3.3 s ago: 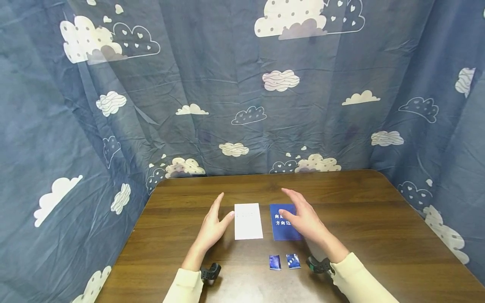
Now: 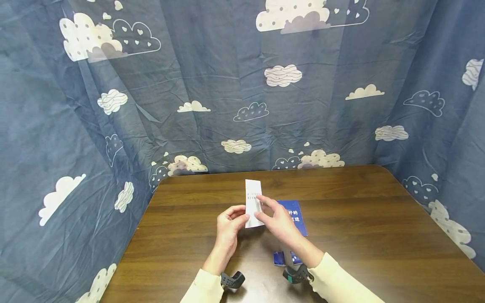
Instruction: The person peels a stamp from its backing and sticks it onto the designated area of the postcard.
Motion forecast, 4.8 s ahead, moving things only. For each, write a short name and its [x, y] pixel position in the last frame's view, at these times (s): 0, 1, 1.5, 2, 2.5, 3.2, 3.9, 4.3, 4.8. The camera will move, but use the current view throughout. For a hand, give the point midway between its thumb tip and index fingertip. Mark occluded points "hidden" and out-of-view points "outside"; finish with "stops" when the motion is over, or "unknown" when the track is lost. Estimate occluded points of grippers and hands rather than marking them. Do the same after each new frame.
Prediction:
white postcard: [254, 204] [257, 199] [256, 198] [254, 202] [247, 206] [242, 209] [240, 214] stops
left hand: [255, 211] [266, 214] [261, 213] [243, 208] [233, 206] [232, 211] [232, 214] [233, 216] [238, 210]
right hand: [263, 204] [270, 202] [274, 201] [274, 198] [273, 205] [268, 210] [266, 216] [266, 217] [269, 210]

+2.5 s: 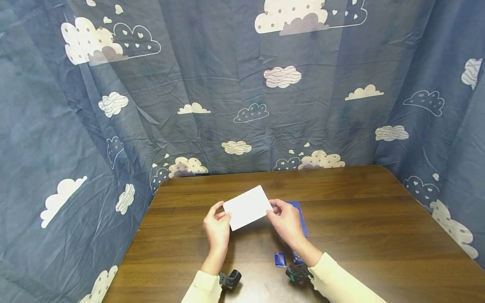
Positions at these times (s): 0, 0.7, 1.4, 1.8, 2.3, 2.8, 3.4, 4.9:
white postcard: [248, 207] [243, 210] [240, 215] [240, 219] stops
blue postcard with white back: [301, 218] [301, 218] [301, 218] [301, 218] [301, 218] [301, 218] [301, 218] [288, 213]
left hand: [234, 208] [233, 213] [233, 215] [234, 217] [238, 211] [263, 209] [274, 202] [285, 206]
right hand: [274, 206] [269, 211] [267, 217] [266, 218] [270, 211] [291, 203] [300, 206] [296, 210]

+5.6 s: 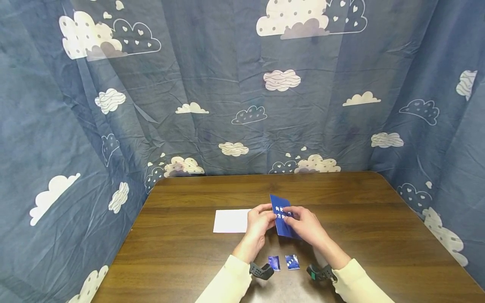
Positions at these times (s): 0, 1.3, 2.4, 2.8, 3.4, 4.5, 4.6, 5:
blue postcard with white back: [283, 216] [282, 207] [281, 205] [282, 209] [281, 207] [280, 216] stops
left hand: [282, 210] [290, 205] [276, 208] [275, 208] [269, 206] [265, 211] stops
right hand: [291, 212] [290, 199] [296, 199] [303, 197] [305, 201] [304, 213] stops

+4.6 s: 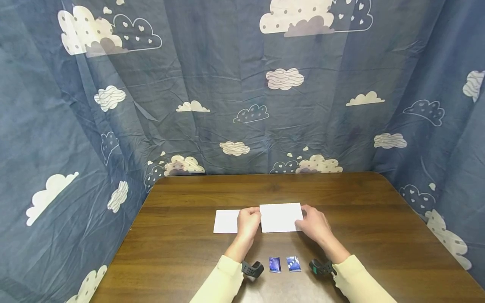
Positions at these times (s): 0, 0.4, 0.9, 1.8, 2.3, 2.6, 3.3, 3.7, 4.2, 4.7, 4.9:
small blue patterned stamp: [293, 263] [293, 263] [293, 263] [293, 263] [293, 263] [293, 263] [293, 264] [293, 265] [291, 261] [288, 251] [283, 244]
left hand: [267, 212] [267, 211] [269, 212] [273, 213] [281, 222] [284, 239] [290, 252] [291, 254] [292, 252] [290, 249] [286, 243]
right hand: [305, 214] [305, 216] [304, 217] [303, 216] [300, 228] [298, 241] [299, 259] [301, 260] [299, 254] [296, 243] [293, 239]

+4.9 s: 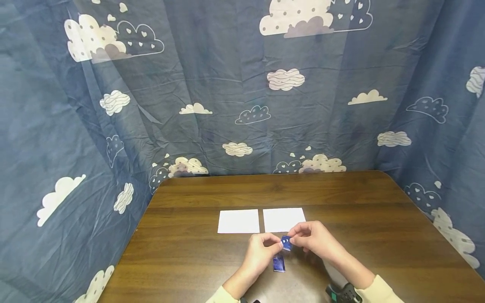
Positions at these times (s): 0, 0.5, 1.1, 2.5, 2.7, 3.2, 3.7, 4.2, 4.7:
small blue patterned stamp: [286, 243] [278, 233] [275, 228] stops
left hand: [289, 243] [281, 233] [277, 232] stops
right hand: [296, 238] [290, 231] [285, 225] [282, 227] [280, 226] [277, 228] [279, 226] stops

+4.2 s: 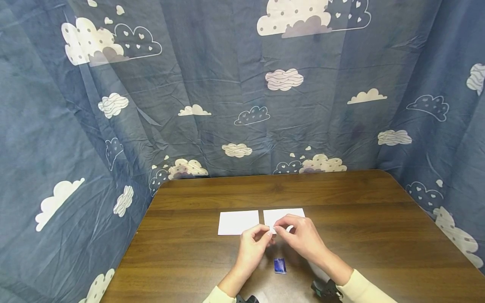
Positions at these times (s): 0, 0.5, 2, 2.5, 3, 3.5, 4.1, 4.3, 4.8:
small white stamp backing paper: hidden hidden [280, 223] [284, 223] [297, 228] [300, 245] [304, 251] [304, 257] [304, 262]
right hand: [282, 227] [281, 227] [289, 218] [293, 215] [305, 223] [308, 240] [312, 247] [313, 252] [314, 255]

